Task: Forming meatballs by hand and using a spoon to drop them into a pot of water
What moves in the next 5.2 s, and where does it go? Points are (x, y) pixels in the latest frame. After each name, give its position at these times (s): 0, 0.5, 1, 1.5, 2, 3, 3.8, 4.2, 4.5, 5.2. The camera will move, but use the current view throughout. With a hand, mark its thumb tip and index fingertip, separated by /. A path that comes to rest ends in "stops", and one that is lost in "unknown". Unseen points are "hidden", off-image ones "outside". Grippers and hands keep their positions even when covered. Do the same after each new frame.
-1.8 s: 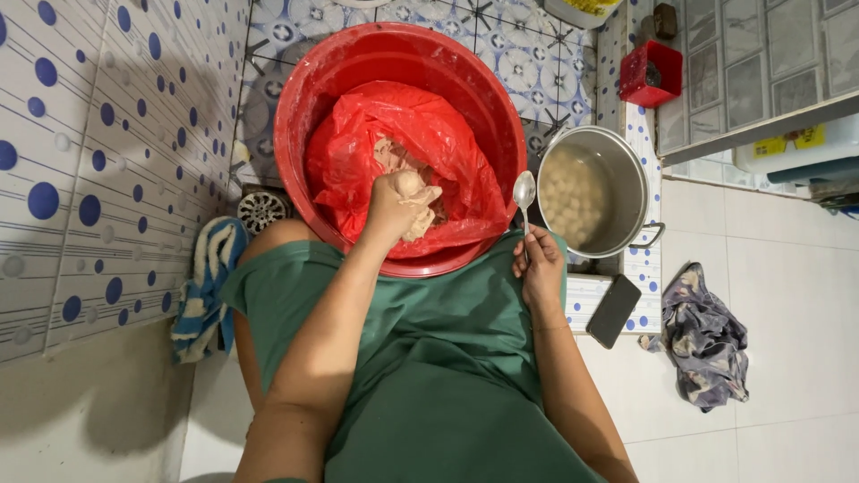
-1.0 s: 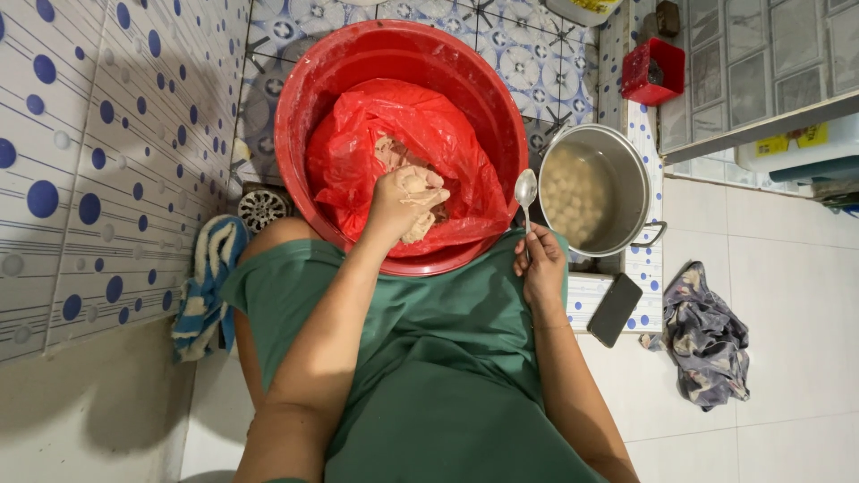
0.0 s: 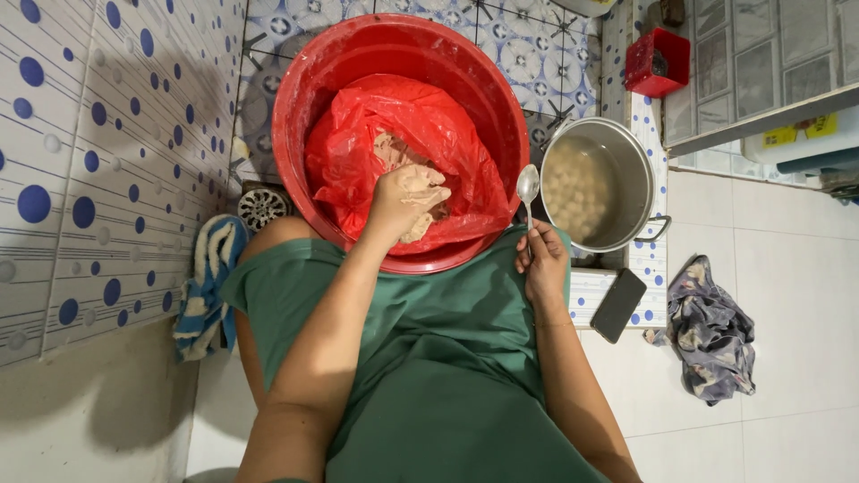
metal spoon: (529, 193) (528, 194) (489, 193) (449, 180) (433, 179) (577, 221) (553, 198) (431, 241) (437, 238) (495, 206)
handful of meat paste: (419, 201) (415, 202) (415, 204) (418, 204) (415, 208) (401, 203) (421, 213) (421, 210) (432, 209) (405, 194)
meatball: hidden hidden hidden (417, 183) (416, 178) (572, 207) hidden hidden hidden hidden
left hand: (450, 197)/(441, 180) (438, 195)/(426, 204) (443, 186)/(436, 183) (445, 196)/(433, 191) (430, 178)/(424, 195) (417, 199)/(409, 195) (440, 184)/(420, 185) (408, 143)/(408, 171) (433, 153)/(426, 167) (426, 186)/(410, 181)
right hand: (535, 229)/(530, 220) (535, 230)/(530, 219) (510, 229)/(502, 220) (475, 215)/(469, 204) (457, 211)/(450, 204) (587, 241)/(583, 236) (568, 236)/(564, 226) (447, 256)/(439, 250) (455, 253)/(447, 247) (519, 233)/(509, 226)

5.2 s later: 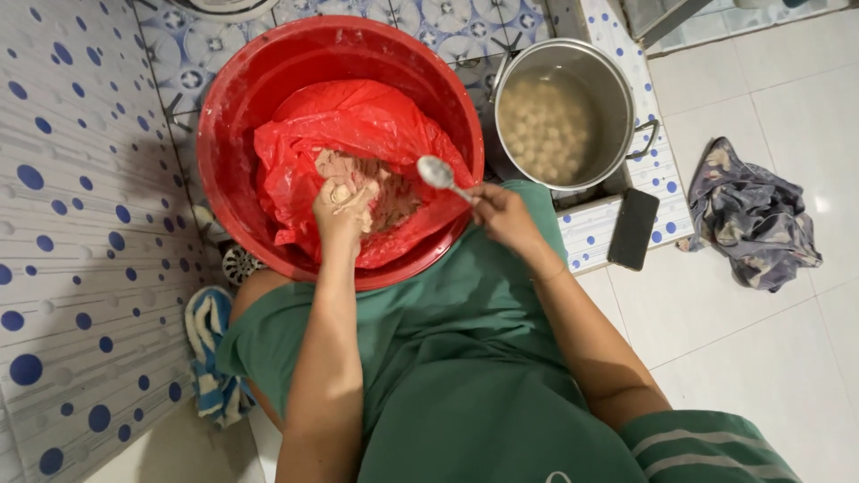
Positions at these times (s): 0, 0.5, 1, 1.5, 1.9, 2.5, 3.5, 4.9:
metal spoon: (446, 180) (445, 160) (448, 159) (446, 160) (447, 158) (448, 160) (448, 160) (402, 180)
handful of meat paste: (352, 203) (357, 211) (366, 215) (365, 217) (368, 217) (365, 218) (365, 217) (360, 211)
left hand: (370, 187)/(351, 189) (331, 175)/(363, 187) (398, 203)/(381, 190) (382, 187)/(367, 198) (392, 202)/(380, 188) (393, 191)/(372, 200) (397, 203)/(371, 206) (387, 189)/(370, 176)
right hand: (478, 199)/(468, 194) (466, 188)/(457, 178) (470, 187)/(458, 179) (469, 188)/(458, 179) (471, 187)/(460, 179) (471, 187)/(460, 181) (470, 187)/(461, 180) (438, 208)/(423, 195)

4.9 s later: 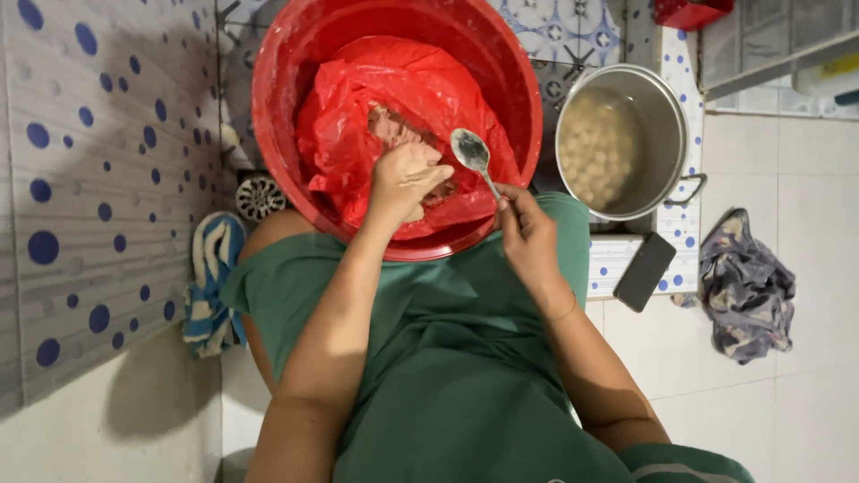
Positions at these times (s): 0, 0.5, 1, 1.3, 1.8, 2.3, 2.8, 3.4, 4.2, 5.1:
metal spoon: (478, 162) (427, 149) (418, 167) (433, 177) (584, 159) (628, 155) (540, 142) (438, 213) (481, 170) (471, 156)
meatball: hidden (405, 158) (406, 164) (420, 171) (578, 144) hidden hidden hidden hidden hidden
left hand: (452, 166)/(438, 149) (436, 171)/(418, 176) (424, 174)/(416, 174) (423, 172)/(417, 169) (422, 177)/(412, 180) (419, 179)/(405, 188) (426, 160)/(397, 168) (402, 133)/(404, 135) (428, 160)/(414, 155) (433, 164)/(432, 176)
right hand: (504, 202)/(494, 184) (462, 190)/(447, 173) (450, 199)/(434, 186) (465, 202)/(453, 197) (595, 180)/(589, 173) (630, 178)/(626, 167) (567, 179)/(557, 174) (473, 228)/(459, 223) (504, 198)/(494, 189) (491, 187)/(482, 177)

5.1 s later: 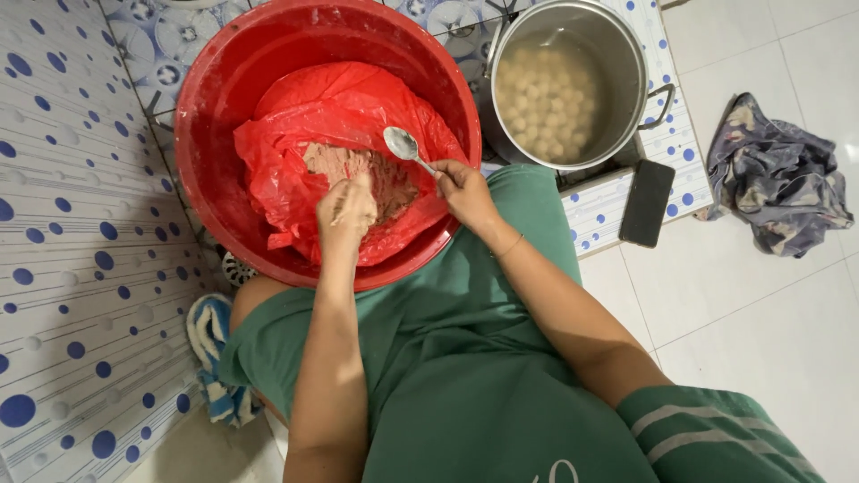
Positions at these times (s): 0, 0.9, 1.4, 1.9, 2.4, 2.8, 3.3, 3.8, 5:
metal spoon: (411, 153) (410, 154) (411, 153) (411, 153) (411, 153) (411, 154) (411, 155) (410, 154) (355, 190)
handful of meat paste: (354, 203) (355, 204) (363, 205) (356, 206) (360, 207) (356, 210) (361, 206) (359, 209) (369, 212)
left hand: (366, 181)/(369, 193) (366, 168)/(363, 187) (391, 199)/(379, 191) (391, 195)/(364, 199) (387, 200)/(375, 187) (382, 196)/(368, 213) (387, 195)/(377, 187) (390, 197)/(369, 212) (377, 201)/(373, 196)
right hand: (441, 176)/(430, 168) (438, 176)/(429, 169) (439, 175)/(429, 169) (438, 174)/(429, 169) (439, 175)/(428, 170) (439, 176)/(429, 170) (440, 175)/(429, 170) (439, 176)/(429, 169) (401, 221)/(379, 205)

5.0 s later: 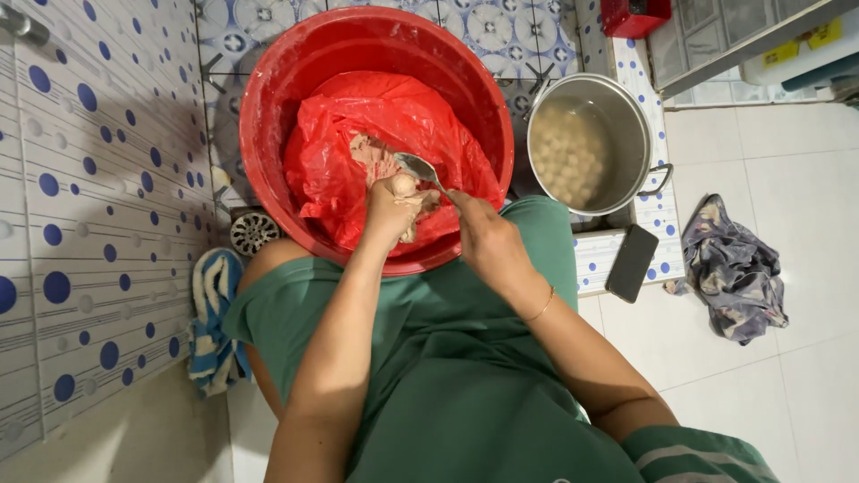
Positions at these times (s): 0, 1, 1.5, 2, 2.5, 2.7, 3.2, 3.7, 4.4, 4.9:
metal spoon: (428, 174) (464, 186) (594, 145) (604, 127) (585, 127) (582, 127) (640, 85) (604, 135) (590, 166) (457, 210)
meatball: (403, 184) (452, 176) (589, 135) hidden hidden hidden hidden hidden hidden hidden
left hand: (418, 199)/(418, 193) (413, 201)/(407, 202) (413, 197)/(404, 206) (407, 195)/(398, 203) (410, 194)/(398, 203) (409, 194)/(397, 201) (417, 196)/(402, 203) (412, 194)/(402, 205) (410, 190)/(401, 196) (374, 142)/(377, 172)
right hand: (461, 211)/(447, 192) (489, 209)/(480, 204) (602, 167)/(596, 160) (611, 147)/(608, 140) (594, 149)/(591, 146) (591, 146)/(586, 145) (639, 130)/(641, 108) (613, 169)/(614, 153) (609, 191)/(601, 181) (492, 236)/(483, 228)

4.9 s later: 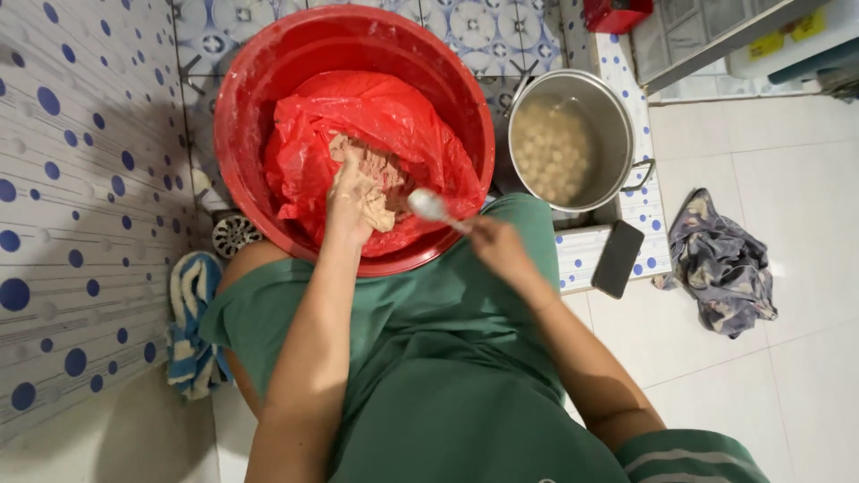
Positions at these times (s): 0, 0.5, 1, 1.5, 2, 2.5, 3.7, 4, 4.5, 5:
metal spoon: (438, 211) (425, 229) (423, 218) (465, 160) (462, 152) stops
handful of meat paste: (373, 208) (396, 202) (372, 190) (370, 194) (383, 190) stops
left hand: (349, 142)/(354, 173) (427, 197)/(415, 191) (385, 176)/(383, 175) (393, 187)/(380, 187) (381, 165)/(395, 188) (414, 195)/(401, 182) (415, 197)/(399, 186) (404, 187)/(382, 203) (410, 183)/(403, 180) (402, 187)/(383, 203)
right hand: (474, 236)/(464, 228) (442, 234)/(437, 234) (461, 227)/(454, 227) (485, 188)/(478, 181) (482, 183)/(474, 176) stops

